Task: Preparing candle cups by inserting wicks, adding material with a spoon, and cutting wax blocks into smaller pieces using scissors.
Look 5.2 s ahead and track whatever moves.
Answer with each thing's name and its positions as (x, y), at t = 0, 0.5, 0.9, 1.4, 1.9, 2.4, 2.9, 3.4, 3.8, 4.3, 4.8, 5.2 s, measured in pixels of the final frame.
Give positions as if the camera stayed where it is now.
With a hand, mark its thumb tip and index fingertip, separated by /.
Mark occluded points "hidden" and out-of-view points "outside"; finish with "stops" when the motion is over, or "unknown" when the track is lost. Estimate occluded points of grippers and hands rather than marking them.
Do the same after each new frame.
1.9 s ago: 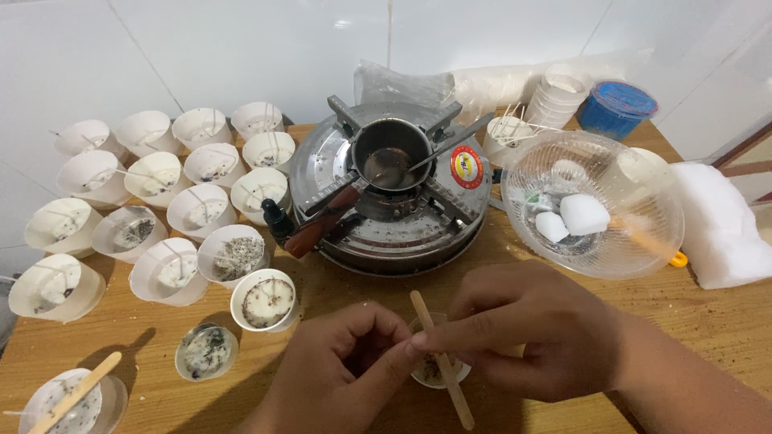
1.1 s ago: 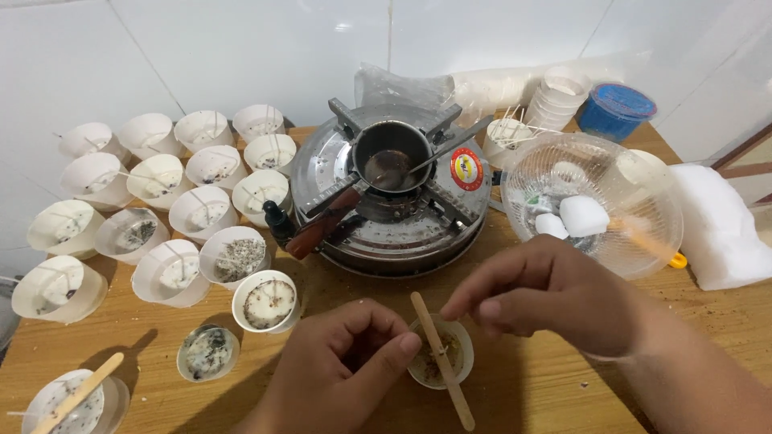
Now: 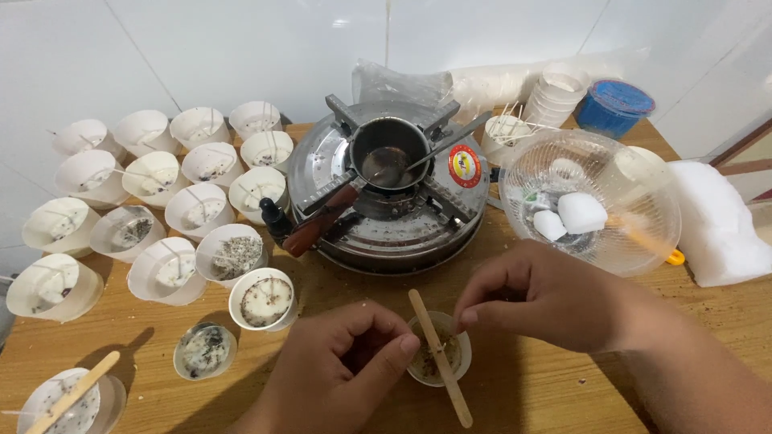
paper candle cup with dried herbs and wooden wick stick: (437, 350) (437, 350) (437, 350) (437, 350) (437, 350) (437, 350) (437, 350) (437, 350) (444, 355) (439, 357) (441, 366) (461, 397)
left hand: (414, 343)/(413, 352) (414, 343)/(412, 353) (414, 344)/(412, 353) (415, 344)/(411, 354) (415, 344)/(411, 354) (413, 346)/(413, 343) (409, 342)/(407, 343) (437, 416)/(405, 321) (447, 410)/(425, 326) (434, 403)/(422, 318) (443, 414)/(427, 329) outside/(443, 353)
right hand: (465, 321)/(460, 332) (468, 332)/(454, 337) (472, 320)/(455, 330) (467, 339)/(482, 349) (473, 337)/(464, 345) (468, 323)/(477, 325) (458, 318)/(474, 326) (460, 296)/(477, 316) (462, 288)/(478, 314) (462, 291)/(475, 314) (462, 291)/(481, 324) (461, 293)/(483, 332)

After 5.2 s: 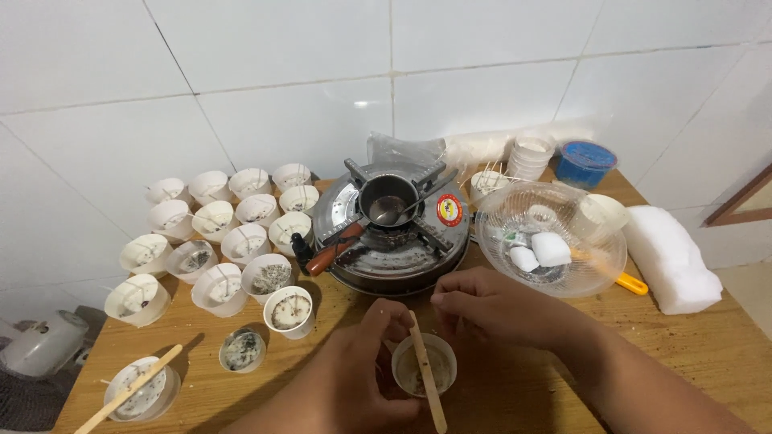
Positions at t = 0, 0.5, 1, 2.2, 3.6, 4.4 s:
paper candle cup with dried herbs and wooden wick stick: (423, 365) (376, 367) (213, 327) (150, 313) (177, 315) (182, 312)
left hand: (430, 407)/(415, 339) (366, 420)/(362, 338) (201, 378)/(187, 309) (133, 347)/(116, 305) (156, 350)/(163, 287) (130, 345)/(148, 287)
right hand: (433, 299)/(449, 329) (421, 333)/(440, 351) (409, 357)/(407, 361) (415, 338)/(408, 343) (413, 340)/(406, 344) (409, 346)/(404, 351)

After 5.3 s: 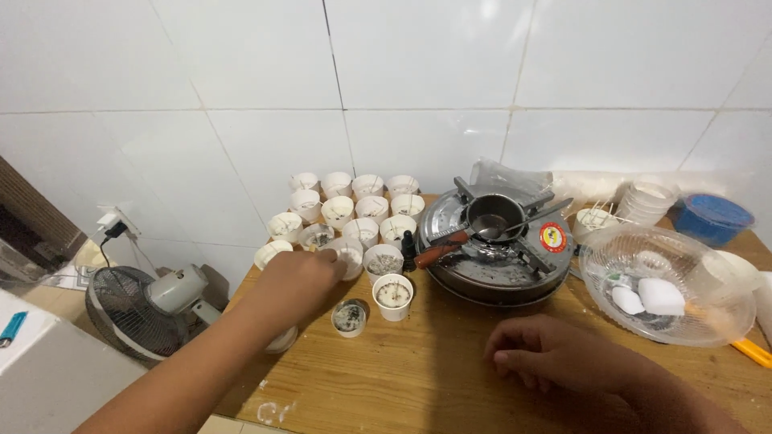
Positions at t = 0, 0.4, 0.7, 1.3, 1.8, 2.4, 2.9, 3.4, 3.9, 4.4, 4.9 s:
white paper cup with white candle and wick: (345, 257) (368, 252) (482, 302) (512, 306) (463, 278) (471, 277) (469, 281) (442, 277) (394, 224) (342, 233) (345, 252)
left hand: (320, 280)/(324, 277) (346, 285)/(350, 275) (460, 316)/(442, 326) (508, 328)/(513, 261) (485, 295)/(442, 244) (484, 292)/(452, 231) (488, 305)/(440, 225) (480, 298)/(429, 233) (425, 246)/(383, 199) (361, 255)/(352, 214) (338, 276)/(358, 225)
right hand: (496, 361)/(490, 365) (500, 357)/(489, 351) (517, 323)/(488, 290) (555, 305)/(510, 295) (526, 340)/(501, 271) (512, 346)/(497, 267) (518, 353)/(504, 265) (528, 328)/(500, 271) (505, 352)/(480, 330) (498, 357)/(477, 340) (500, 360)/(480, 344)

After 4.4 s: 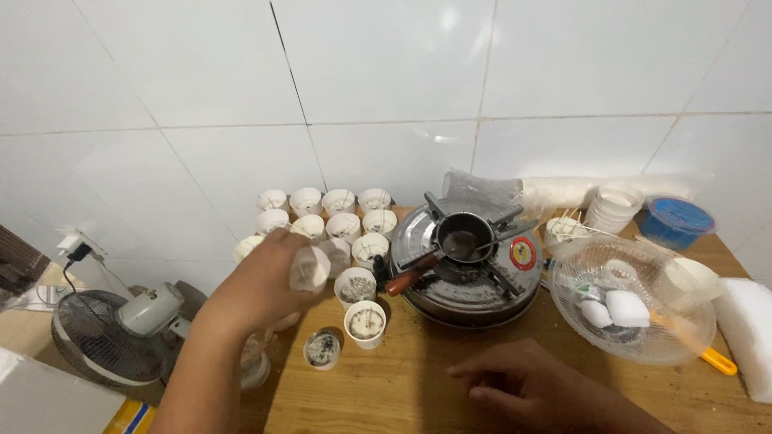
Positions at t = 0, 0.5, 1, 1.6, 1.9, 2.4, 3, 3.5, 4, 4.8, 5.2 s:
white paper cup with white candle and wick: (309, 270) (315, 283) (322, 287) (316, 291) stops
small short candle cup with dark herbs: (322, 350) (322, 350) (322, 350) (322, 350) (322, 348) (414, 348) (491, 328) (486, 330) (487, 327) (476, 325) (481, 333)
left hand: (329, 294)/(318, 248) (309, 311)/(327, 254) (314, 310)/(328, 258) (331, 375)/(310, 326) (333, 370)/(315, 338) (414, 375)/(412, 320) (474, 334)/(477, 306) (465, 333)/(466, 305) (469, 336)/(470, 298) (470, 338)/(471, 303) (478, 347)/(481, 311)
right hand: (471, 394)/(450, 376) (474, 393)/(454, 376) (474, 394)/(454, 377) (472, 394)/(454, 378) (467, 393)/(450, 380) (469, 390)/(446, 365) (514, 335)/(488, 339) (508, 334)/(494, 335) (510, 330)/(489, 323) (494, 339)/(496, 325) (495, 336)/(502, 340)

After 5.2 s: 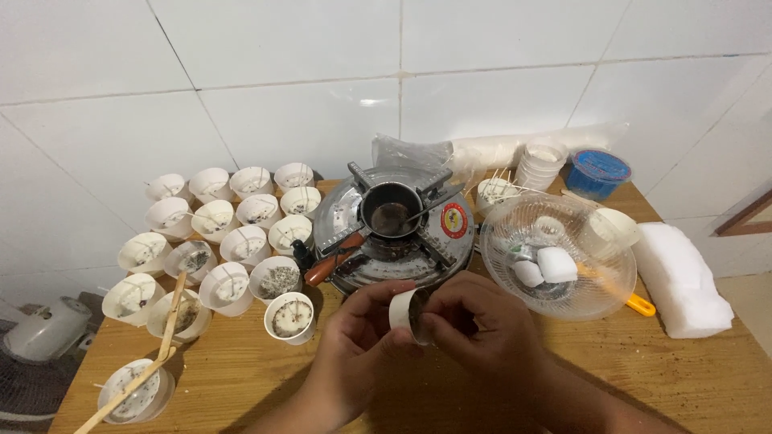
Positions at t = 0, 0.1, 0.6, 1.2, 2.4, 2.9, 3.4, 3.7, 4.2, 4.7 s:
small short candle cup with dark herbs: (409, 316) (410, 318) (407, 314) (410, 316) (413, 323) (409, 318) (412, 312) (415, 317) (421, 314) (407, 334)
left hand: (404, 334)/(409, 290) (405, 337)/(410, 291) (405, 335)/(406, 289) (412, 341)/(406, 291) (400, 331)/(416, 292) (384, 314)/(413, 280) (390, 314)/(406, 298) (393, 313)/(411, 305) (389, 316)/(387, 282) (409, 367)/(404, 296)
right hand: (424, 317)/(431, 321) (426, 317)/(433, 321) (427, 317)/(430, 318) (425, 320)/(430, 317) (429, 325)/(437, 325) (430, 326)/(431, 301) (436, 311)/(427, 287) (434, 317)/(427, 311) (439, 309)/(434, 306) (419, 318)/(421, 330)

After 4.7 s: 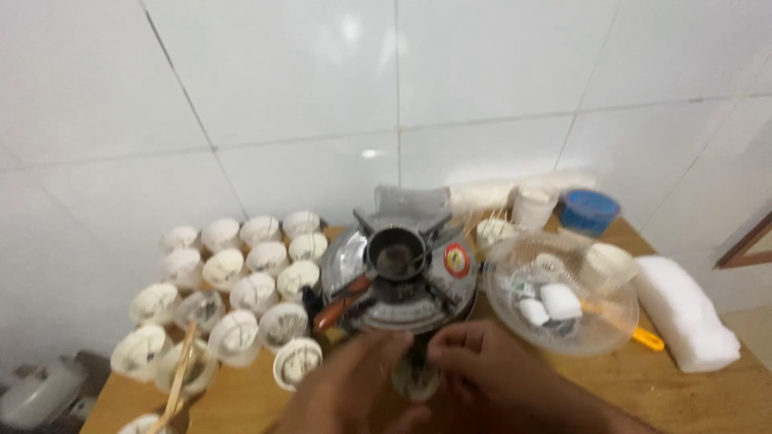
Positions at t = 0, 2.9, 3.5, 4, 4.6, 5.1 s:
small short candle cup with dark herbs: (416, 375) hidden hidden (254, 377) stops
left hand: (420, 409)/(412, 335) (251, 232)/(262, 178) unknown
right hand: (428, 358)/(430, 371) outside unknown

